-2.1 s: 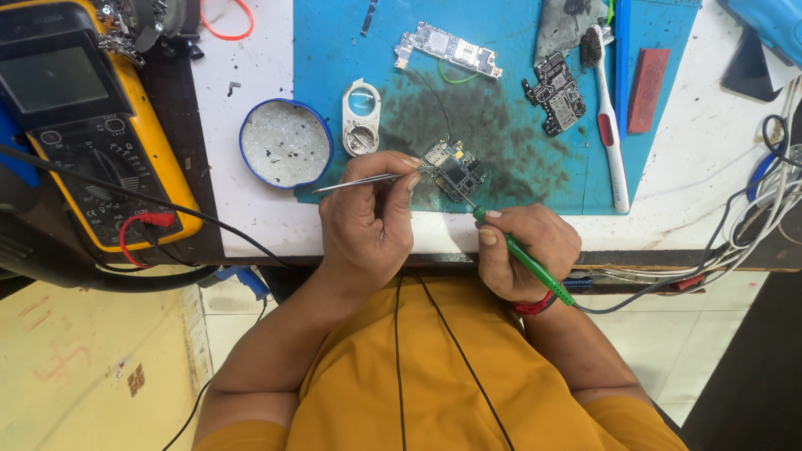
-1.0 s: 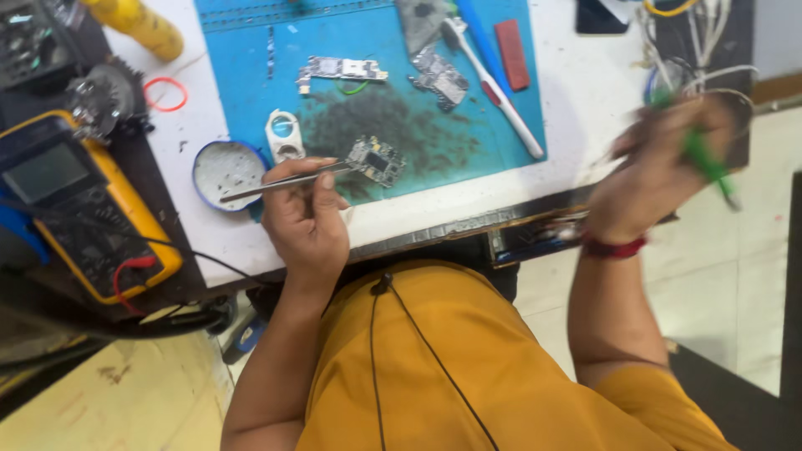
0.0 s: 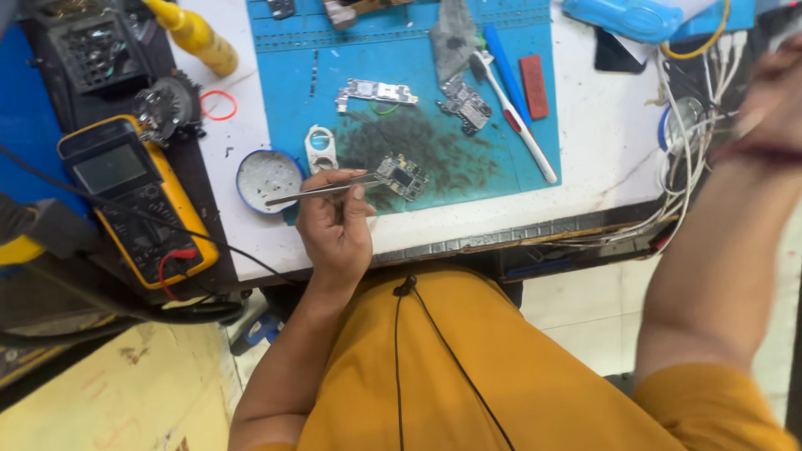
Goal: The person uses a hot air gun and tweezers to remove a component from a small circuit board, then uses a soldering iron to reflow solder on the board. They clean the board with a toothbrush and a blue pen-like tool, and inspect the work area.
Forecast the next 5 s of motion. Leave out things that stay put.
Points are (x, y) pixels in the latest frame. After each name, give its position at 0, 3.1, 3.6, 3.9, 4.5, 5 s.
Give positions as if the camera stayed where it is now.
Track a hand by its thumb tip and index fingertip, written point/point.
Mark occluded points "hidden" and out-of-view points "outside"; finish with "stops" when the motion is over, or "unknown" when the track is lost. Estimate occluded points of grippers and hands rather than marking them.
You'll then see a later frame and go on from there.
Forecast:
metal tweezers: (323, 190) (358, 93) stops
small square circuit board: (401, 175) (413, 166) (416, 165) stops
white and red toothbrush: (514, 118) hidden hidden hidden (483, 171) (480, 184)
left hand: (359, 185)/(349, 172) (410, 189)/(401, 151) (415, 194)/(400, 152) (411, 194)/(397, 152) (407, 197)/(396, 180) (413, 204)/(404, 185)

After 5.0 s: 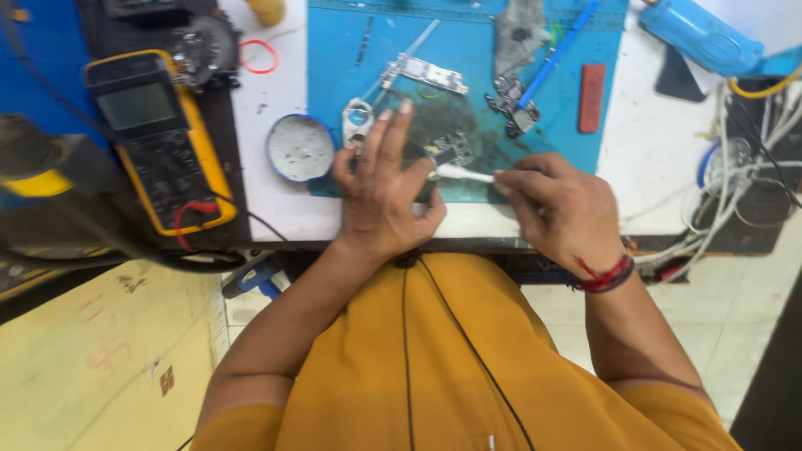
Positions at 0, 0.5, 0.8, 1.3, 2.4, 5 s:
small square circuit board: (450, 153) (432, 169) (442, 159) (452, 172) (442, 172) (449, 177)
white and red toothbrush: (508, 183) (487, 199) (497, 194) (504, 215) (517, 204) (470, 44)
left hand: (435, 192)/(430, 171) (427, 206)/(421, 188) (434, 201)/(431, 180) (434, 203)/(429, 188) (452, 203)/(422, 173) (443, 206)/(444, 155)
right hand: (509, 194)/(500, 181) (491, 207)/(492, 196) (507, 211)/(501, 198) (499, 224)/(493, 209) (504, 209)/(491, 180) (443, 41)/(437, 19)

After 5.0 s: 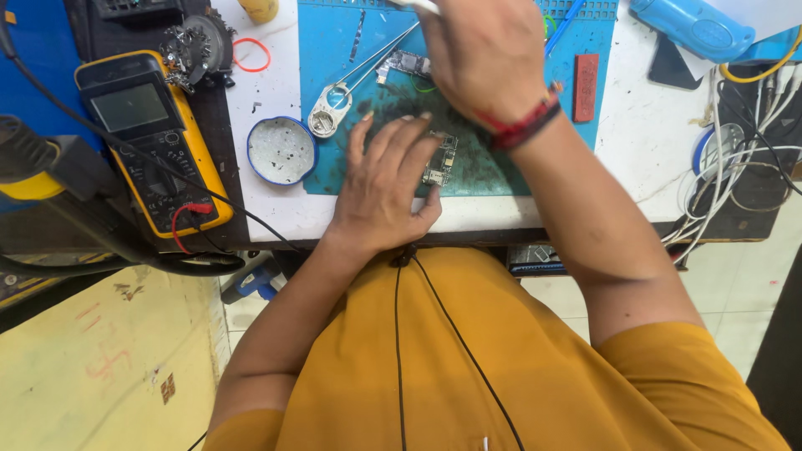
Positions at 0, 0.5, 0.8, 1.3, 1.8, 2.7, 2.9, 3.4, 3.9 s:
white and red toothbrush: (457, 18) (512, 186) (510, 191) (513, 187) (509, 192) (490, 112) (485, 92) (498, 200) (501, 202)
left hand: (435, 189)/(435, 136) (434, 185)/(429, 160) (435, 184)/(431, 159) (434, 188)/(429, 161) (434, 191)/(430, 161) (427, 185)/(425, 154) (424, 182)/(421, 156) stops
right hand: (429, 15)/outside (487, 186)/(476, 170) (477, 188)/(473, 176) stops

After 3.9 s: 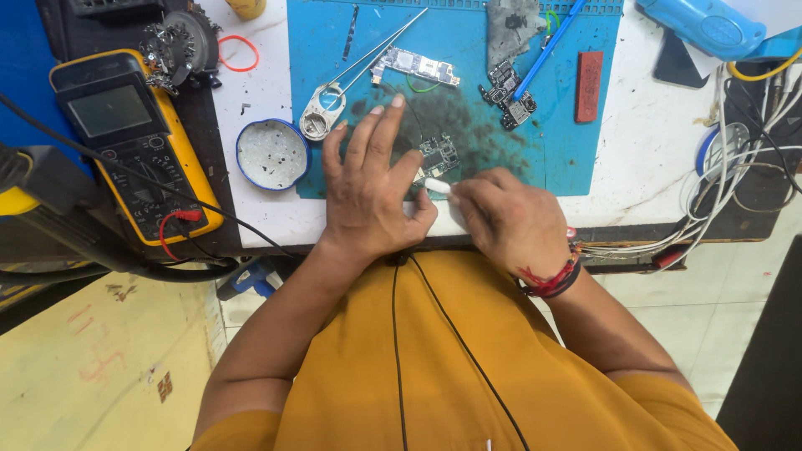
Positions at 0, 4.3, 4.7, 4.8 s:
white and red toothbrush: (499, 208) hidden (520, 137) (523, 113)
left hand: (420, 190)/(412, 163) (433, 189)/(426, 124) stops

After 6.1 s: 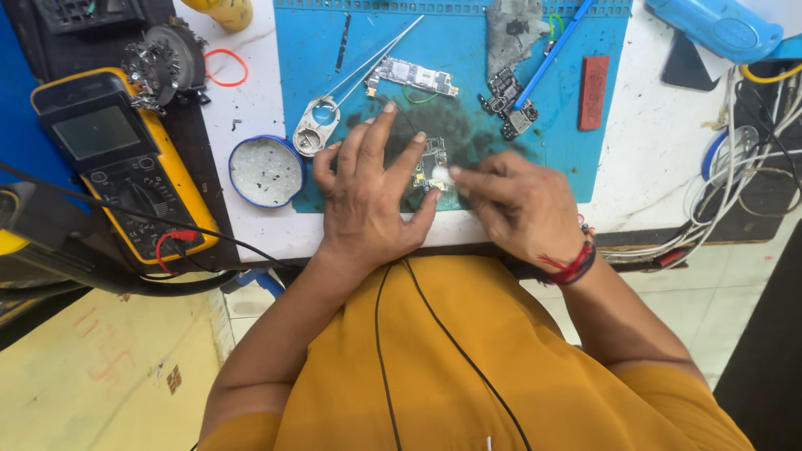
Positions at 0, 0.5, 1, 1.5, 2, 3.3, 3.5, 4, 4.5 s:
white and red toothbrush: (511, 202) (507, 178) (507, 181) (530, 179) (523, 169) (606, 46) stops
blue pen-like tool: (554, 53) (554, 53) (554, 53) (554, 53) (554, 53) (557, 58) (549, 71) (555, 77) (537, 208)
left hand: (435, 195)/(419, 140) (433, 195)/(420, 141) (434, 197)/(420, 143) (434, 202)/(416, 145) (429, 202)/(418, 152) (440, 206)/(420, 154) (431, 205)/(424, 150) (434, 199)/(415, 147) (421, 198)/(412, 157)
right hand: (475, 194)/(457, 172) (470, 178)/(449, 157) (465, 180)/(446, 160) (486, 172)/(473, 150) (476, 183)/(448, 166) (527, 78)/(555, 92) (544, 87)/(555, 96) (561, 95)/(550, 112) (476, 173)/(484, 164)

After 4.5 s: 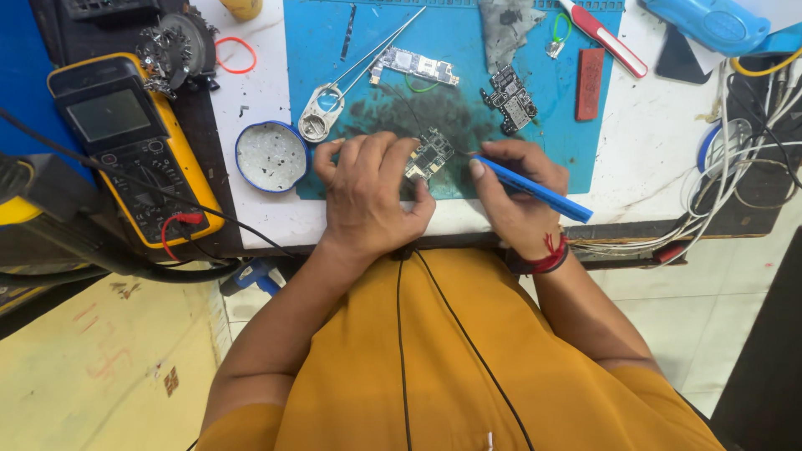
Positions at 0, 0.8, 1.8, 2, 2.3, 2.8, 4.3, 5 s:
blue pen-like tool: (533, 189) (494, 198) (495, 202) (497, 205) (504, 205) (503, 201) (497, 201) (491, 205)
left hand: (421, 183)/(412, 143) (422, 184)/(410, 149) (423, 185)/(410, 150) (422, 185)/(410, 150) (423, 185)/(411, 150) (424, 184)/(409, 151) (434, 190)/(428, 133) (434, 188)/(427, 133)
right hand: (474, 159)/(482, 150) (439, 172)/(443, 159) (442, 175)/(444, 164) (448, 176)/(448, 165) (453, 176)/(455, 161) (457, 170)/(461, 155) (450, 166)/(453, 155) (449, 172)/(451, 160)

